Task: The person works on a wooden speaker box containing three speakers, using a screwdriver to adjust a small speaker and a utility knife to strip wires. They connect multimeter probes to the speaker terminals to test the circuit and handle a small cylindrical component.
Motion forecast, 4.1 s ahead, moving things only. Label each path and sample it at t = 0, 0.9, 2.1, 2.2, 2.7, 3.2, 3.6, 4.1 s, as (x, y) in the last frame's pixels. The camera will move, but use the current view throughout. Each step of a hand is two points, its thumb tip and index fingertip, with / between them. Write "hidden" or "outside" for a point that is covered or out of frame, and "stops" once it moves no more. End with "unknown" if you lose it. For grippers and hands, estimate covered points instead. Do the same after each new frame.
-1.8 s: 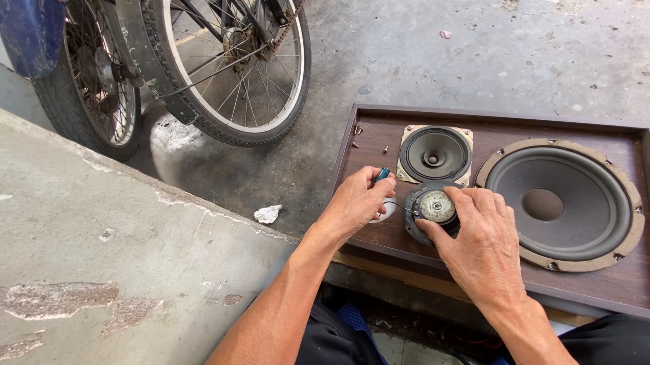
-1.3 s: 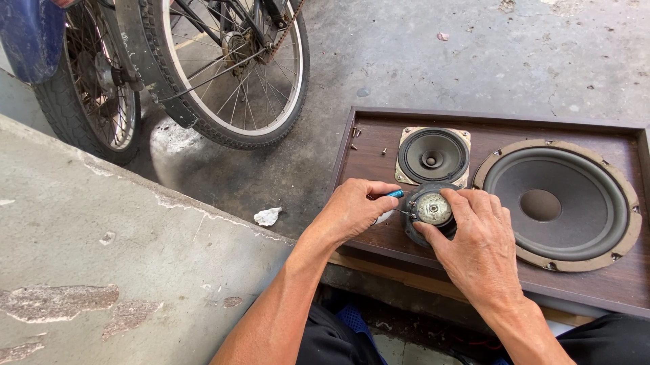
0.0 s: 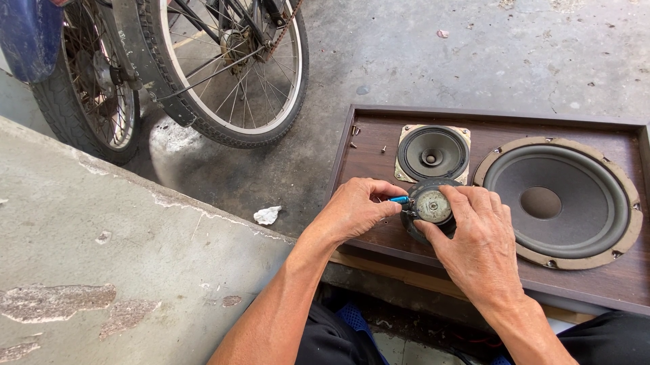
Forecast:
left hand: (399, 207)/(407, 201) (395, 208)/(403, 204) (392, 194)/(387, 215) (395, 198)/(396, 204) (399, 211)/(401, 211) (398, 208)/(402, 212) (393, 211)/(399, 211) (410, 204)/(410, 198)

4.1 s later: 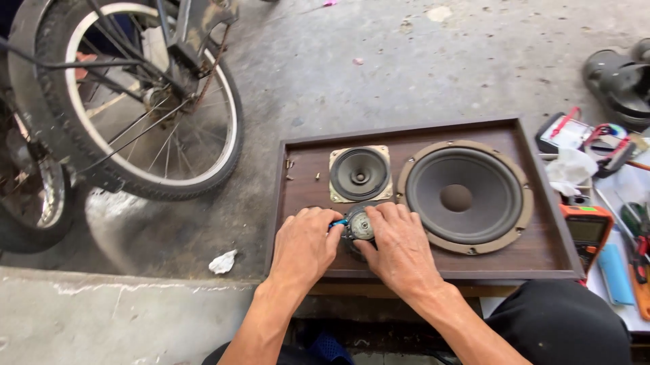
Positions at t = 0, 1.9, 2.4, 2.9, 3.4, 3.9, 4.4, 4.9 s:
small blue cylindrical capacitor: (339, 222) hidden hidden hidden (323, 215) (333, 220) (335, 225) (333, 226)
orange-handled utility knife: (641, 292) (641, 292) (639, 286) outside (404, 231) (368, 263) (363, 259) (362, 256)
right hand: (359, 247)/(367, 212) outside (642, 309)/outside outside (404, 225)/(384, 212) (345, 229)/(334, 210) (344, 231)/(334, 220) (348, 227)/(337, 225)

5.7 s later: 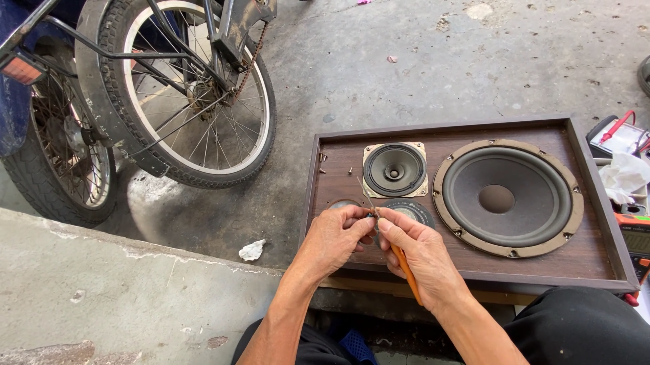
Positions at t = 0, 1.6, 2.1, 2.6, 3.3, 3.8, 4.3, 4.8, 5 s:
small round black tweeter speaker: (405, 215) (405, 215) (405, 215) (405, 215) (391, 224) (407, 224) (410, 220) (416, 226) (409, 220)
small blue cylindrical capacitor: (370, 216) (361, 221) (335, 202) (340, 202) (359, 199) (372, 202) (386, 206) (401, 210) (398, 213)
orange-handled utility knife: (396, 251) (394, 254) (509, 244) (602, 266) outside stops
left hand: (373, 221)/(380, 225) (366, 227)/(361, 222) (339, 207)/(337, 200) (339, 212)/(335, 198) (384, 237)/(387, 201) (411, 238)/(418, 202) (434, 217)/(401, 207) (427, 213)/(403, 213) (409, 236)/(399, 234)
right hand: (382, 224)/(371, 212) (379, 227)/(368, 219) (521, 207)/(479, 198) unknown

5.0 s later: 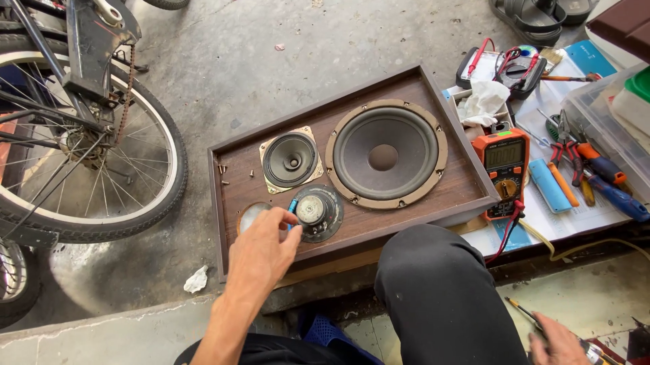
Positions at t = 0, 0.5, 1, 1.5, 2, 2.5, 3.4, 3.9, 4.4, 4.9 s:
red multimeter probe: hidden hidden hidden hidden (494, 299) (492, 234) (385, 177) (290, 210) (293, 241) (255, 261)
black multimeter probe: hidden hidden hidden hidden (502, 297) (477, 228) (365, 251) (301, 209) (343, 216) (350, 209)
left hand: (298, 230)/(292, 229) (308, 249)/(307, 248) (308, 243)/(307, 239) (307, 251)/(301, 233) (312, 253)/(300, 229) (402, 252)/(407, 233) (387, 224)/(413, 185) (291, 242)/(299, 204) (287, 239)/(280, 225) (265, 254)/(267, 244)
right hand: (526, 338)/(530, 308) (493, 356)/(504, 330) outside/(528, 356) (478, 298)/(490, 299) (492, 307)/(491, 310) (503, 214)/(490, 215) (378, 269)/(360, 234) (297, 228)/(302, 230) (332, 215)/(329, 204) (343, 208)/(343, 206)

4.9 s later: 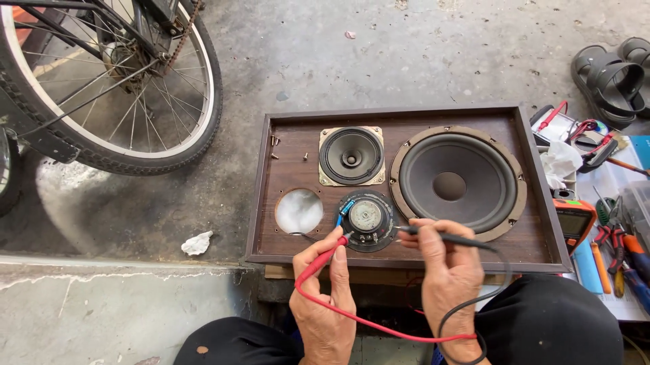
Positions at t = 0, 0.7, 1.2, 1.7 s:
black multimeter probe: (437, 234) (418, 246) stops
left hand: (340, 254)/(340, 243) (349, 244)/(347, 234) stops
right hand: (431, 231)/(428, 228) (395, 240)/(396, 236) stops

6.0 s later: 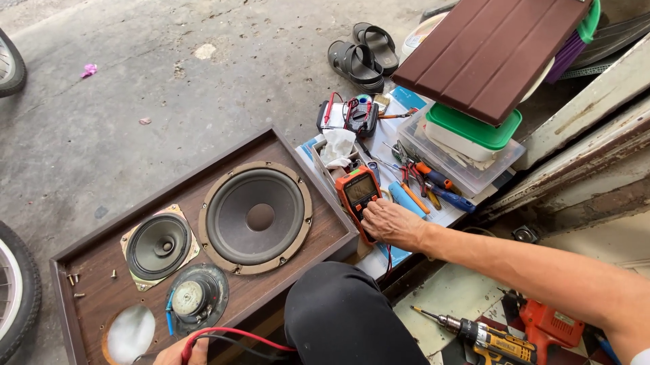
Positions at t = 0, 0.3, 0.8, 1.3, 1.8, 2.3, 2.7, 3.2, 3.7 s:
red multimeter probe: (189, 347) (192, 349) (197, 356) (199, 357) outside outside outside outside (156, 364)
black multimeter probe: (215, 338) (219, 340) (220, 345) (220, 345) outside (216, 327) (216, 303) (230, 293) (231, 295)
left hand: (203, 335)/(211, 334) (207, 335)/(207, 327) (211, 340)/(209, 327) (215, 337)/(212, 324) (217, 356)/(217, 341) outside outside/(146, 356) (164, 349)/(166, 337) (166, 347)/(169, 332)
right hand: (383, 219)/(372, 219) (390, 209)/(386, 219) (374, 215)/(370, 227) (373, 216)/(371, 223) (285, 322)/(269, 311) (212, 336)/(200, 321) (222, 297)/(222, 294) (226, 292)/(225, 291) (220, 302)/(224, 292)

